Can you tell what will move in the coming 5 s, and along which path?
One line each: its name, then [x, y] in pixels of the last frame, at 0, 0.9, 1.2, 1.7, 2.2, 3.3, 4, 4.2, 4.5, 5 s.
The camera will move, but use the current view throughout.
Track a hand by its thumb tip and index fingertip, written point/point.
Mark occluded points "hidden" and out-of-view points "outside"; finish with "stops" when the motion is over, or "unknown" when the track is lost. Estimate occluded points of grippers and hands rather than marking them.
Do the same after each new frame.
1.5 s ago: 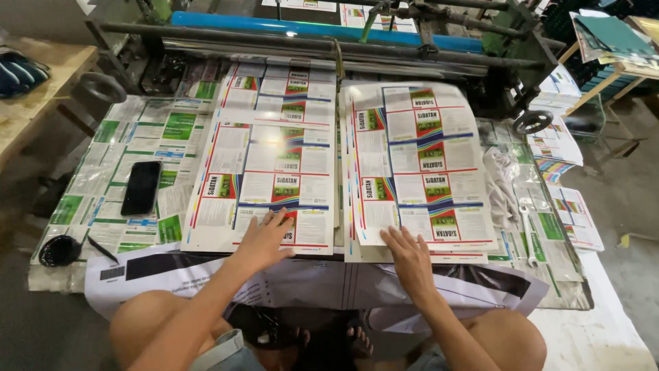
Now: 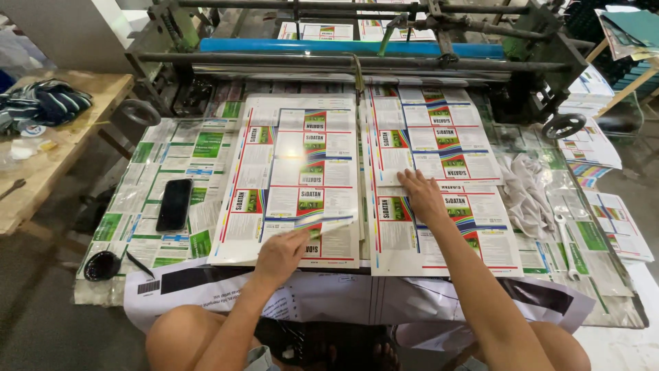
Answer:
printed label sheet: [293, 170] [291, 166] [294, 153] [294, 136] [296, 122] [298, 97] hidden hidden hidden hidden
printed label sheet: [430, 134] [426, 107] [426, 107] hidden hidden hidden hidden hidden hidden hidden
printed label sheet: [445, 225] [438, 199] [438, 186] [430, 180] [427, 174] [427, 155] [423, 140] [422, 134] [427, 127] [427, 127]
printed label sheet: hidden [292, 243] [292, 243] [292, 243] [292, 243] [288, 187] [285, 177] [285, 175] [279, 176] [294, 173]
left hand: [309, 247]/[311, 242] [304, 232]/[308, 221] [306, 215]/[311, 207] [308, 196]/[311, 186] [311, 182]/[315, 169] [299, 267]/[306, 244] [300, 256]/[300, 251] [302, 255]/[307, 244] [299, 246]/[303, 226] [307, 241]/[312, 227]
right hand: [408, 186]/[399, 172] [406, 273]/[399, 259] [411, 256]/[414, 255] [410, 248]/[409, 242] [410, 244]/[409, 237] [405, 224]/[398, 209] [404, 196]/[396, 185] [403, 188]/[395, 177] [405, 228]/[403, 209] [407, 283]/[398, 253]

